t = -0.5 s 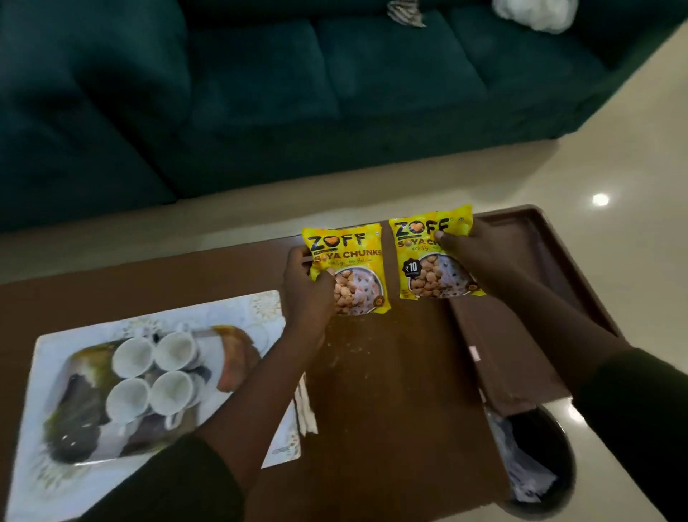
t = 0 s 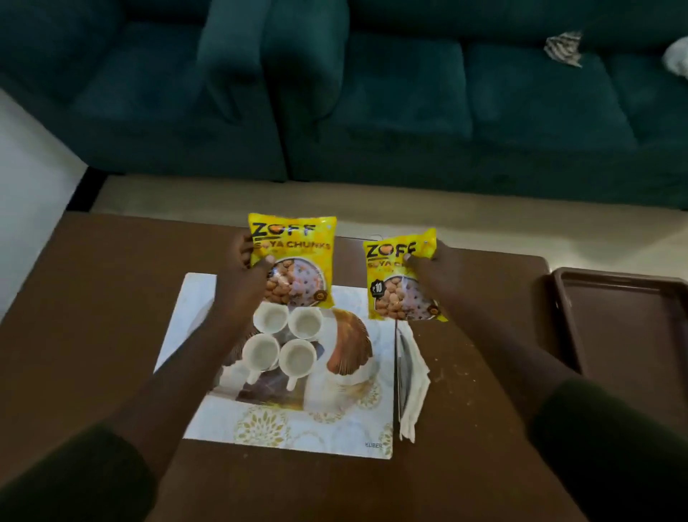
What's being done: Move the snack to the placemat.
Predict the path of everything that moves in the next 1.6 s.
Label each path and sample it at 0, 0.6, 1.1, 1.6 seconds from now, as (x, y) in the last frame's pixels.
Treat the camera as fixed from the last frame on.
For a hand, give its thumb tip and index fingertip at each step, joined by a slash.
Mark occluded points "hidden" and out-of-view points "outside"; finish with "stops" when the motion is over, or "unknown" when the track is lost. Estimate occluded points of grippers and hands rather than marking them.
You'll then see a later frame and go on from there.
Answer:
yellow Zoff soya chunks packet: (291, 260) (210, 332) (220, 338) (221, 335)
yellow Zoff soya chunks packet: (403, 277) (358, 346) (343, 357) (347, 357)
left hand: (270, 256)/(263, 233) (193, 325)/(191, 310) (203, 331)/(205, 317) (203, 326)/(190, 302)
right hand: (410, 256)/(408, 253) (365, 323)/(375, 322) (348, 335)/(346, 333) (362, 327)/(385, 323)

